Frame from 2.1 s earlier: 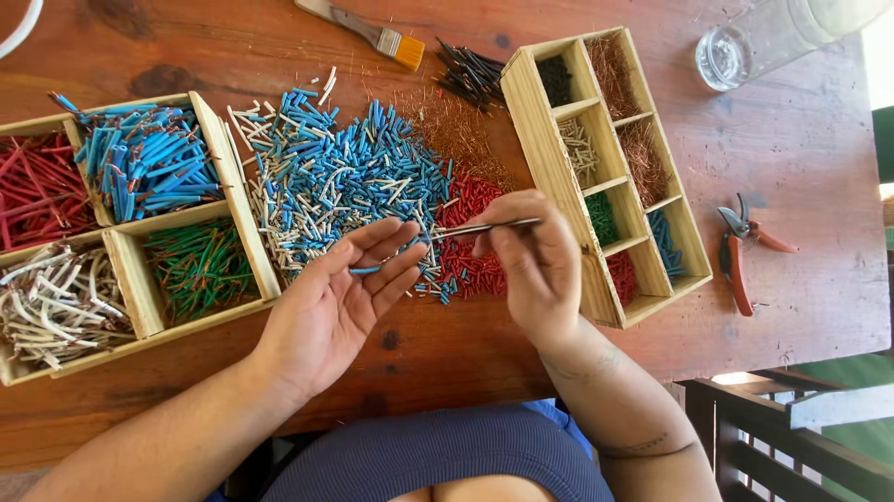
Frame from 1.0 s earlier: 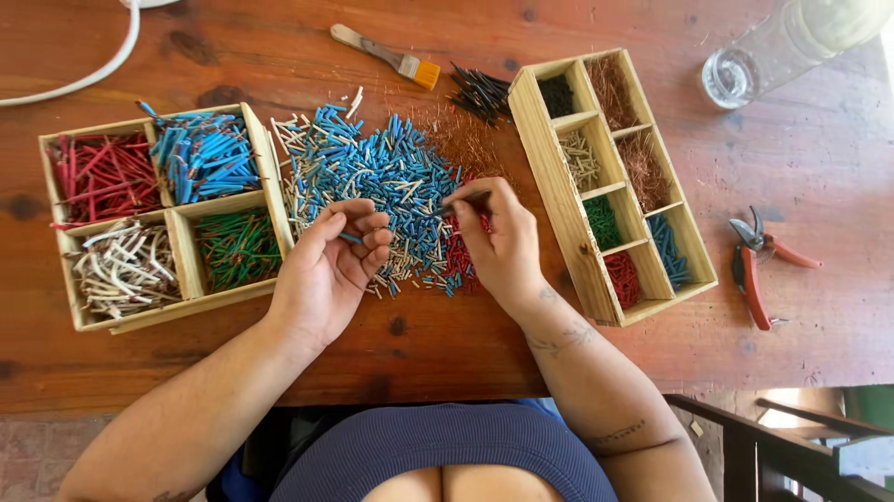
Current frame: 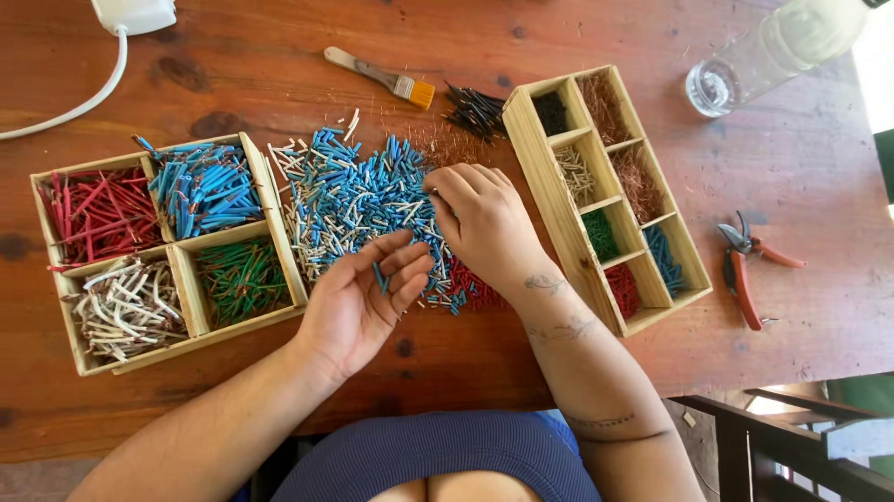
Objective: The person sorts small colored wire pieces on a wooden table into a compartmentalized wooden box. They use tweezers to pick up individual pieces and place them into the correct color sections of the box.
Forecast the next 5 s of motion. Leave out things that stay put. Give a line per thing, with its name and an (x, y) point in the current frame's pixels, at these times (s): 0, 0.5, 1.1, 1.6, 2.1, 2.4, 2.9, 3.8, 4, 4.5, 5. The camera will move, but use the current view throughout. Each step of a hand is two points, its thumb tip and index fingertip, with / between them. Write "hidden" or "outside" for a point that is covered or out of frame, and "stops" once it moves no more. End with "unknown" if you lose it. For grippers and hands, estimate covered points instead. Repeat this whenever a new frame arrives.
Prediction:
metal tweezers: (434, 194) (434, 170) (435, 113) (391, 89) (399, 176) (370, 150) (388, 146) (337, 131) (377, 159) (309, 141) (394, 154)
bunch of short blue wire pieces: (380, 276) (385, 283) (366, 258) (374, 266) (374, 257) (389, 278) (378, 268) (373, 260) (368, 251) (367, 259) (361, 254)
left hand: (371, 251)/(408, 235) (383, 255)/(414, 242) (355, 231)/(381, 213) (368, 236)/(391, 228) (359, 239)/(386, 214) (382, 259)/(410, 237) (366, 250)/(395, 222) (364, 243)/(388, 218) (357, 242)/(378, 209) (353, 239)/(379, 227) (338, 232)/(373, 214)
right hand: (432, 195)/(428, 188) (434, 174)/(427, 167) (423, 124)/(429, 117) (386, 106)/(395, 103) (385, 177)/(388, 165) (359, 161)/(357, 145) (386, 148)/(385, 140) (338, 138)/(329, 134) (370, 156)/(362, 145) (305, 154)/(301, 147) (390, 155)/(388, 142)

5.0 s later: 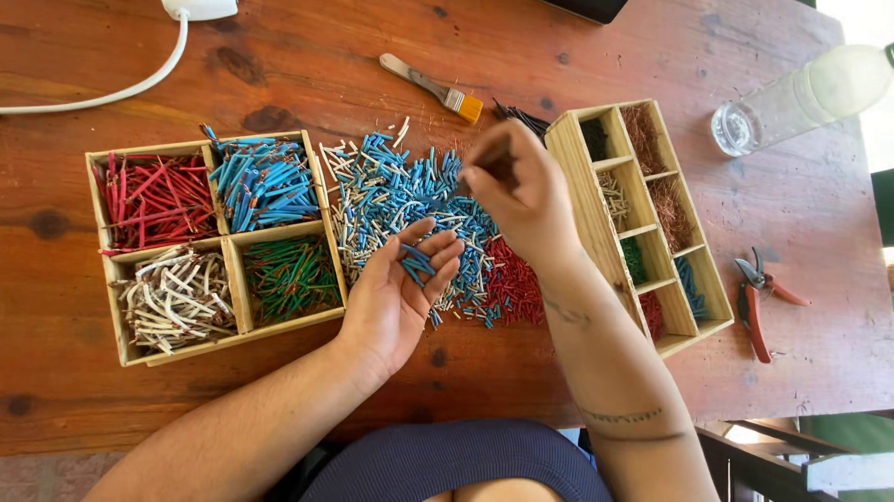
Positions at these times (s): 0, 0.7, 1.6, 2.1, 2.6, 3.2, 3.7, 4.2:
metal tweezers: (475, 170) (505, 191) (539, 207) (498, 256) (528, 255) (541, 335) (549, 347) (543, 359)
bunch of short blue wire pieces: (416, 264) (425, 281) (420, 276) (408, 267) (434, 281) (443, 342) (443, 375) (421, 372)
left hand: (395, 240)/(432, 224) (410, 246)/(444, 250) (396, 249)/(433, 245) (379, 239)/(416, 236) (421, 255)/(450, 247) (433, 315)/(458, 316) (432, 358)/(458, 342) (409, 357)/(433, 332)
right hand: (471, 171)/(470, 158) (496, 194)/(492, 188) (534, 210)/(539, 198) (488, 255)/(482, 252) (525, 255)/(531, 247) (537, 335)/(546, 332) (546, 347)/(559, 347) (539, 357)/(551, 357)

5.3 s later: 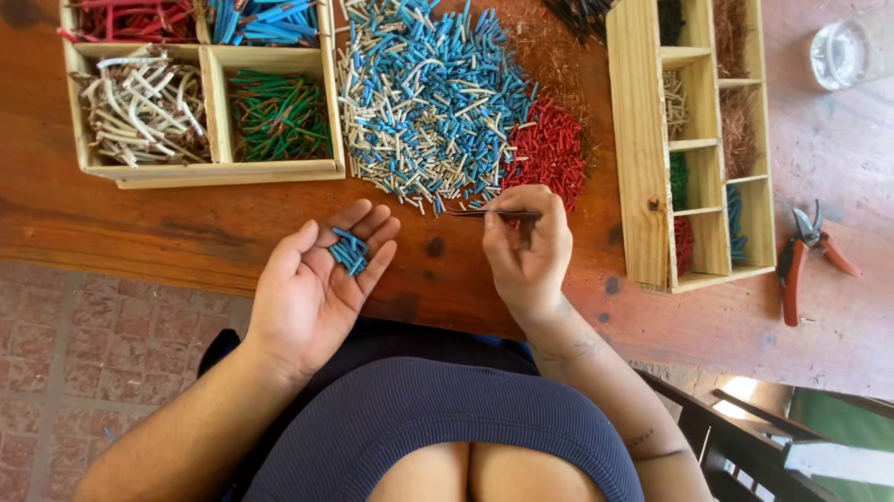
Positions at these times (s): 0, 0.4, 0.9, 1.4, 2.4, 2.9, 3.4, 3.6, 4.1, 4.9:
metal tweezers: (492, 215) (481, 210) (480, 233) (467, 181) (439, 163) (435, 195) (422, 198) (406, 213) (408, 197) (425, 190)
bunch of short blue wire pieces: (348, 251) (347, 244) (376, 245) (358, 246) (334, 249) (334, 245) (335, 249) (338, 247) (324, 252) (334, 238)
left hand: (318, 224)/(367, 208) (323, 222)/(366, 201) (361, 222)/(401, 204) (338, 221)/(384, 206) (316, 232)/(355, 208) (315, 230)/(353, 200) (314, 236)/(353, 207) (321, 234)/(357, 206) (303, 239)/(343, 208) (312, 221)/(350, 191)
right hand: (495, 214)/(506, 209) (477, 212)/(481, 205) (478, 238)/(493, 232) (462, 180)/(463, 175) (434, 166)/(434, 162) (437, 192)/(439, 185) (429, 195)/(432, 188) (408, 213)/(411, 207) (403, 194)/(405, 195) (428, 188)/(430, 186)

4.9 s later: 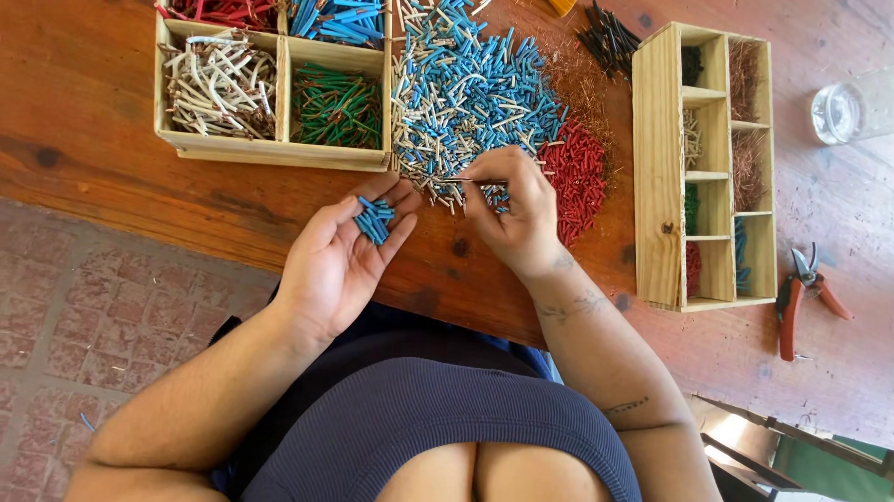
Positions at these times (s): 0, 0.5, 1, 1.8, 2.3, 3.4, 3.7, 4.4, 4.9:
metal tweezers: (468, 180) (461, 197) (484, 167) (465, 186) (462, 172) (462, 171) (467, 168) (471, 165) (471, 163)
left hand: (356, 200)/(392, 178) (357, 202)/(393, 182) (378, 199)/(411, 174) (373, 195)/(405, 169) (368, 204)/(400, 176) stops
right hand: (469, 179)/(474, 175) (456, 188)/(458, 186) (497, 166)/(502, 159) (466, 186)/(480, 182) (457, 167)/(463, 164) (456, 167)/(460, 165) (470, 165)/(472, 164) (479, 166)/(480, 166) (478, 163)/(483, 160)

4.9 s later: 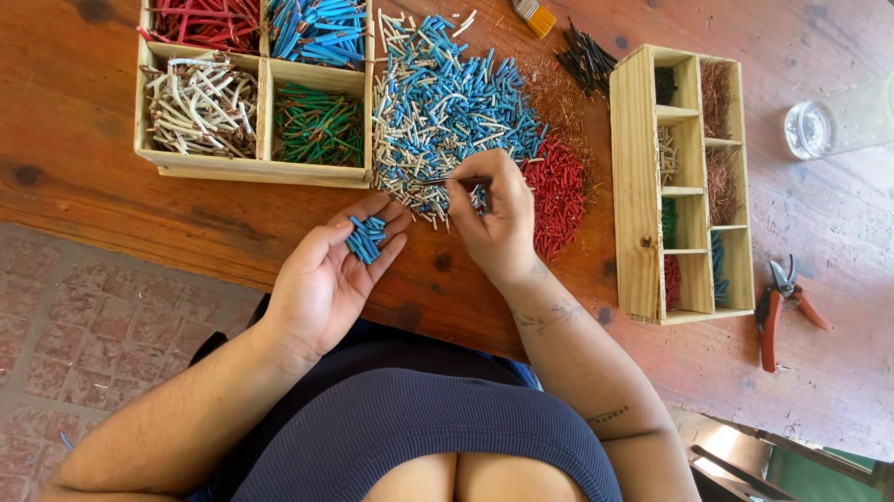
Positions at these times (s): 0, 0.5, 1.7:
metal tweezers: (450, 181) (452, 178) (400, 203)
bunch of short blue wire pieces: (366, 238) (366, 239) (328, 256)
left hand: (348, 226)/(382, 200) (350, 228)/(385, 202) (301, 240)/(344, 216)
right hand: (456, 182)/(460, 179) (444, 174)/(445, 174) (399, 202)/(396, 204)

